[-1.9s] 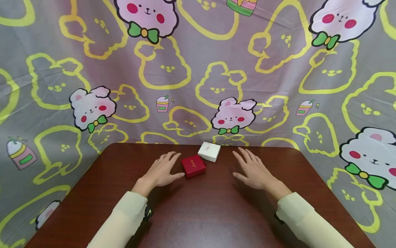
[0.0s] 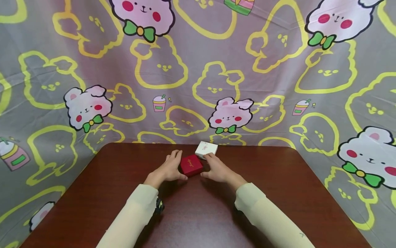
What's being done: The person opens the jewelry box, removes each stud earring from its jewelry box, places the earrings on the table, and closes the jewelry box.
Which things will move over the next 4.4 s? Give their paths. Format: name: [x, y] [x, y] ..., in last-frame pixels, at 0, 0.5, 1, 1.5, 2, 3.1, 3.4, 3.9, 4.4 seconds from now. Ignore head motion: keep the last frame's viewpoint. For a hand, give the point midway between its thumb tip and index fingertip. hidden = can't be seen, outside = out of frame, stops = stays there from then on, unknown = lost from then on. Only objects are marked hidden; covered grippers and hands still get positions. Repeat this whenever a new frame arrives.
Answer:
red jewelry box lid with gold lettering: [191, 164] [191, 164] [191, 164] [190, 164] [190, 163] [197, 164] [199, 166] [203, 170] [206, 175]
red jewelry box base with black insert: [193, 172] [193, 172] [192, 172] [192, 172] [192, 171] [198, 173] [200, 177] [203, 181] [206, 186]
left hand: [185, 164] [185, 165] [186, 166] [186, 168] [185, 167] [193, 168] [194, 170] [198, 173] [201, 178]
right hand: [201, 165] [196, 163] [194, 166] [196, 166] [195, 165] [203, 164] [204, 166] [209, 172] [212, 176]

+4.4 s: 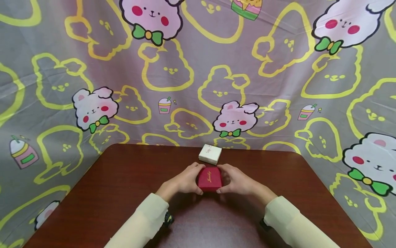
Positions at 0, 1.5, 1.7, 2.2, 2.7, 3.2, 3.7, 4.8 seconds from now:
red jewelry box lid with gold lettering: [210, 178] [216, 185] stops
red jewelry box base with black insert: [210, 189] [216, 196] [216, 196] [212, 197] stops
left hand: [204, 180] [208, 188] [208, 187] [210, 188] [209, 188] stops
right hand: [216, 179] [223, 186] [220, 186] [212, 187] stops

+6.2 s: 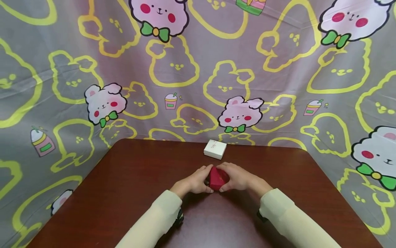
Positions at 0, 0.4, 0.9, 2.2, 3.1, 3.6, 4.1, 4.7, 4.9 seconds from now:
red jewelry box lid with gold lettering: [218, 178] [218, 177] [219, 177] [220, 176] [219, 174] [222, 174] [224, 173] [227, 171] [228, 171]
red jewelry box base with black insert: [215, 189] [215, 188] [215, 189] [216, 189] [219, 189] [218, 187] [217, 183] stops
right hand: [217, 179] [217, 179] [218, 179] [218, 178] [217, 177] [220, 176] [224, 175] [226, 174] [228, 173]

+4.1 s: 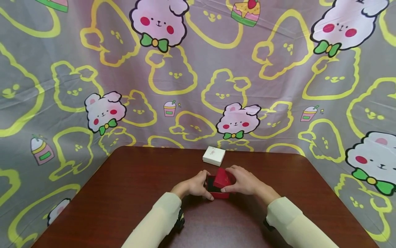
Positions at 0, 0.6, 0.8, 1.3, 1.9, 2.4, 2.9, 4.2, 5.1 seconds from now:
red jewelry box lid with gold lettering: [223, 178] [226, 177] [227, 177] [228, 176] [228, 175] [231, 175] [235, 173] [245, 168] [249, 168]
right hand: [223, 181] [226, 179] [227, 179] [229, 179] [229, 177] [232, 177] [236, 175] [246, 170] [251, 171]

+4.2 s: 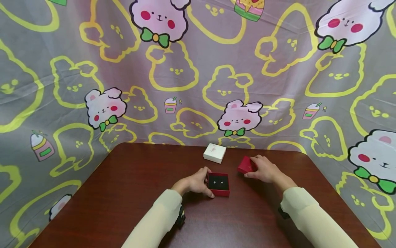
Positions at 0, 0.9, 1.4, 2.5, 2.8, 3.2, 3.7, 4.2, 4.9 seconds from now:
red jewelry box lid with gold lettering: [246, 165] [250, 165] [254, 167] [257, 168] stops
right hand: [247, 168] [252, 169] [255, 171] [260, 171] [261, 171] [262, 171] [261, 172] [261, 171] [260, 168]

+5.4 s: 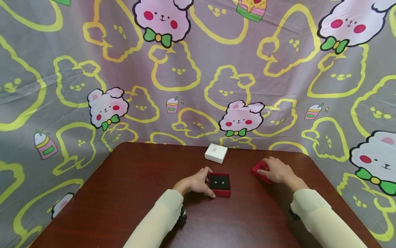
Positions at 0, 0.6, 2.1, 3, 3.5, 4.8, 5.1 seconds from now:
right hand: [260, 169] [258, 170] [242, 171] [235, 176] [232, 178] [223, 182] [222, 182]

